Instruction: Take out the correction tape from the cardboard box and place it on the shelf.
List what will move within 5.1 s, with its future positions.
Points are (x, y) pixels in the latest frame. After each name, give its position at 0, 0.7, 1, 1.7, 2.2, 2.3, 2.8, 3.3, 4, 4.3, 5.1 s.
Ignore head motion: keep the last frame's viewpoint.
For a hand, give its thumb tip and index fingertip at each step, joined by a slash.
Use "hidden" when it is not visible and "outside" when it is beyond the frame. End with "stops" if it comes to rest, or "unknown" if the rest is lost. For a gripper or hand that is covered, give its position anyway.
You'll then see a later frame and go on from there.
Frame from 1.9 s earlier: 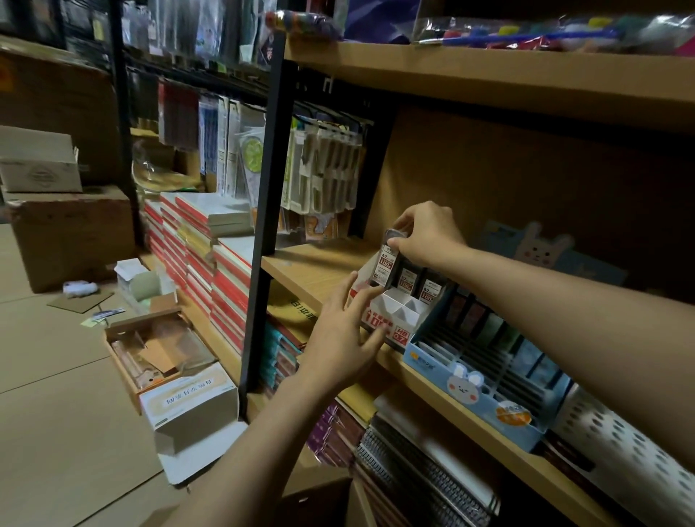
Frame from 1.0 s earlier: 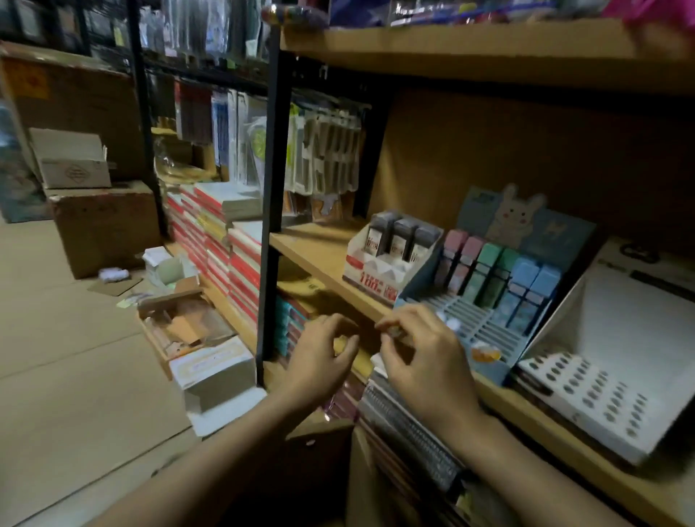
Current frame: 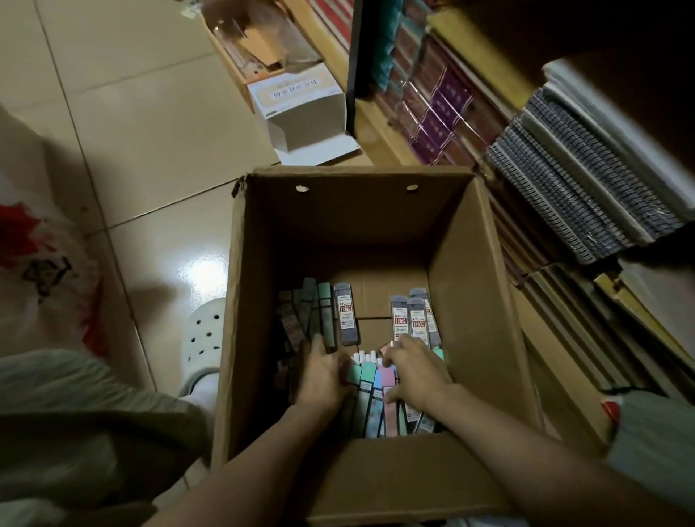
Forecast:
green-capped slim case: (351, 391) (366, 344) (361, 331) (343, 319) (415, 187) (460, 119) outside outside outside outside outside
pink slim case: (390, 397) (391, 351) (381, 331) (362, 318) (438, 178) (483, 122) outside outside outside outside outside
dark gray labeled case: (418, 321) hidden hidden (396, 323) (486, 192) (548, 146) outside outside outside outside outside
left hand: (352, 383)/(351, 352) (365, 326)/(369, 314) (380, 328)/(379, 312) (361, 316)/(358, 306) (441, 177)/(453, 159) (492, 117)/(505, 101) outside outside outside outside outside
right hand: (381, 394)/(384, 357) (392, 335)/(392, 310) (397, 314)/(404, 290) (401, 322)/(412, 287) (492, 196)/(528, 104) (567, 144)/(647, 16) unknown

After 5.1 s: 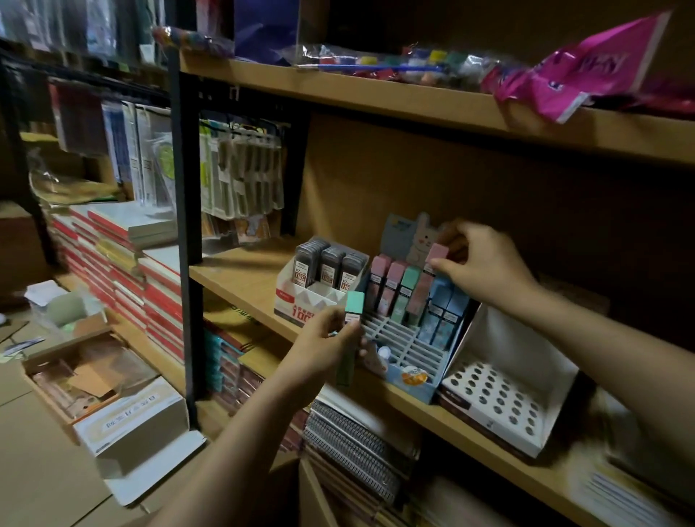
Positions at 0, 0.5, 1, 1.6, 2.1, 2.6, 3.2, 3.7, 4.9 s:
green-capped slim case: (351, 335) (343, 328) (337, 330) (345, 317) (423, 271) (417, 297) (419, 302) stops
pink slim case: (426, 283) (404, 287) (377, 283) stops
left hand: (356, 321)/(366, 317) (346, 325)/(352, 307) (337, 330)/(341, 313) (346, 318)/(345, 299) (394, 359)/(396, 320) (393, 384)/(394, 335) (392, 388)/(394, 336) (329, 510)/(331, 510) outside
right hand: (427, 261)/(432, 244) (406, 266)/(411, 255) (380, 261)/(383, 252) (373, 257)/(376, 247) (420, 247)/(428, 231) (414, 277)/(417, 265) (417, 278)/(427, 274) (361, 431)/(358, 422) outside

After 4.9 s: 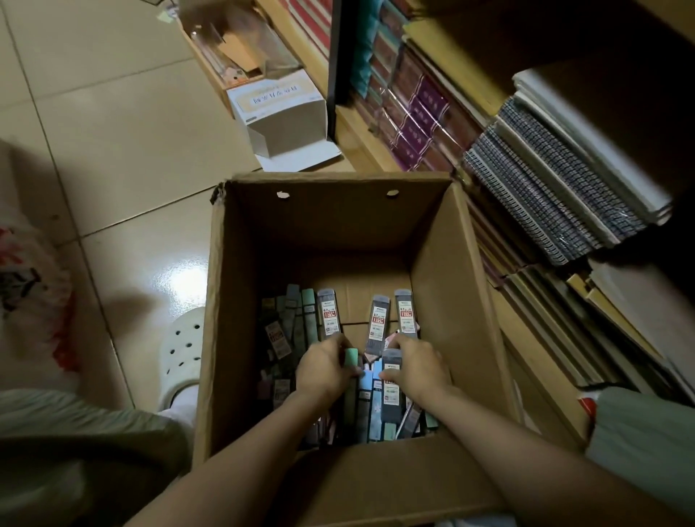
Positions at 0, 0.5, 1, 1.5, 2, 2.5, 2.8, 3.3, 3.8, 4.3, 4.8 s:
green-capped slim case: (351, 382) (384, 263) (624, 4) outside outside outside outside outside outside outside outside
dark gray labeled case: (392, 385) (434, 255) outside outside outside outside outside outside stops
left hand: (359, 365)/(350, 345) (403, 237)/(401, 201) outside outside outside outside outside outside outside outside outside
right hand: (382, 370)/(389, 344) (439, 230)/(459, 204) unknown

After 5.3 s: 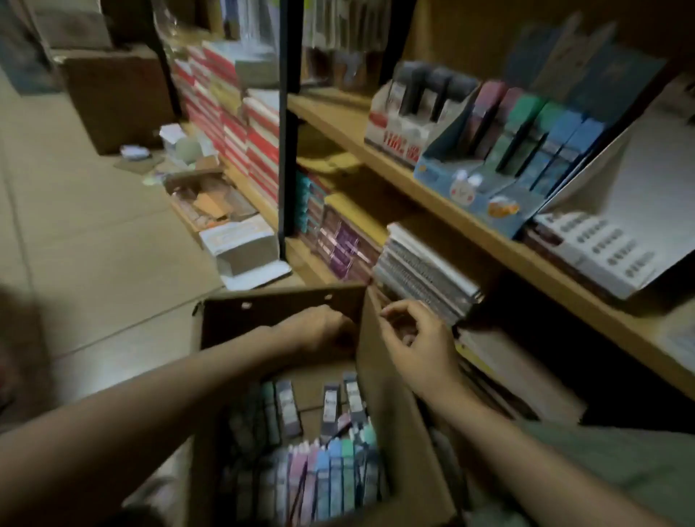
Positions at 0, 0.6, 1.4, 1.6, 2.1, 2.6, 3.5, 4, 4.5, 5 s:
pink slim case: hidden (300, 467) (294, 427) (291, 422) (300, 407) (289, 404) (407, 210) (435, 147) (360, 109) (369, 125)
blue slim case: (323, 478) (337, 468) (332, 443) (333, 422) (314, 403) (303, 406) (430, 205) (454, 141) (369, 91) (378, 109)
dark gray labeled case: (330, 409) (330, 409) (330, 409) (330, 409) (331, 402) (328, 400) (481, 215) (596, 86) (445, 49) (429, 89)
left hand: (354, 344)/(356, 342) (305, 457)/(296, 440) (295, 416)/(292, 406) (297, 415)/(292, 399) (315, 410)/(305, 387) (305, 406)/(293, 390) (427, 219)/(431, 193) (462, 143)/(460, 125) (380, 93)/(374, 85) (387, 109)/(381, 101)
right hand: (381, 323)/(380, 315) (324, 467)/(329, 429) (330, 442)/(336, 418) (338, 414)/(346, 399) (328, 393)/(335, 369) (315, 408)/(323, 374) (483, 197)/(503, 160) (622, 53)/(645, 23) (458, 20)/(464, 10) (434, 64)/(440, 58)

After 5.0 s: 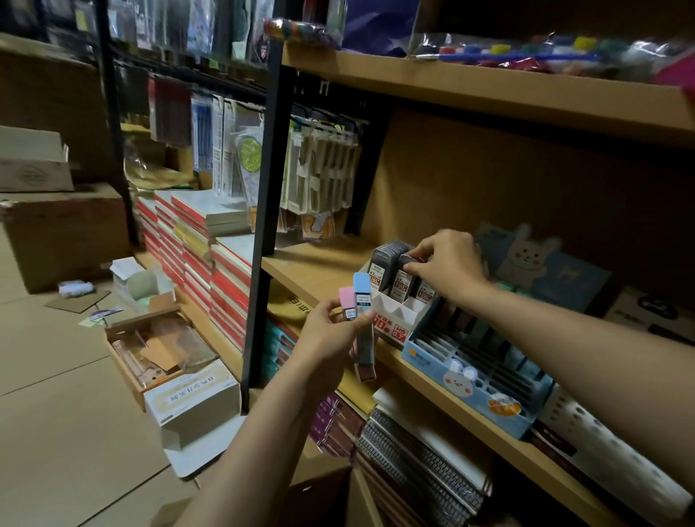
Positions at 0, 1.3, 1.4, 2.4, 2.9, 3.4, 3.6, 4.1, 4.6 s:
pink slim case: (353, 324) (454, 364) (454, 365) (463, 356) (480, 295) (471, 303) stops
blue slim case: (364, 318) (555, 343) (544, 345) (531, 352) (525, 356) stops
left hand: (371, 313)/(361, 297) (467, 355)/(476, 347) (466, 358)/(476, 345) (473, 348)/(474, 337) (452, 359)/(415, 324) (448, 350)/(411, 327) (449, 351)/(411, 326) (433, 400)/(423, 385) outside
right hand: (405, 262)/(409, 256) (551, 325)/(556, 303) (541, 326)/(545, 306) (472, 328)/(474, 300) (483, 271)/(495, 262) (471, 282)/(482, 276) (474, 287)/(485, 279) (492, 362)/(494, 344) outside

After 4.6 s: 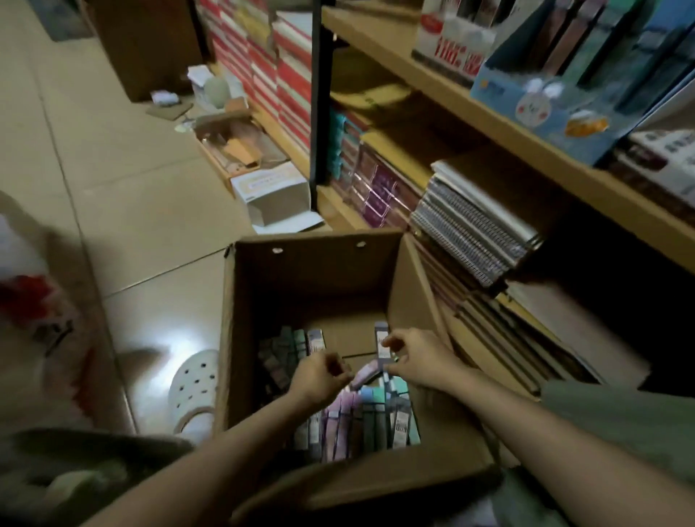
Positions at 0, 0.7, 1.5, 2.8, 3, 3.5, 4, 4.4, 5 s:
green-capped slim case: (380, 417) (376, 406) (416, 248) outside outside outside outside stops
blue slim case: (368, 418) (364, 416) (383, 257) outside (555, 3) (543, 11) (552, 26) outside outside
left hand: (352, 374)/(348, 376) (373, 418)/(362, 378) (388, 252)/(396, 215) outside outside (555, 2)/outside (568, 13)/outside (601, 37)/(606, 11) (572, 167)/(620, 99)
right hand: (379, 364)/(381, 341) (373, 407)/(374, 373) (408, 242)/(412, 203) outside outside outside outside outside outside

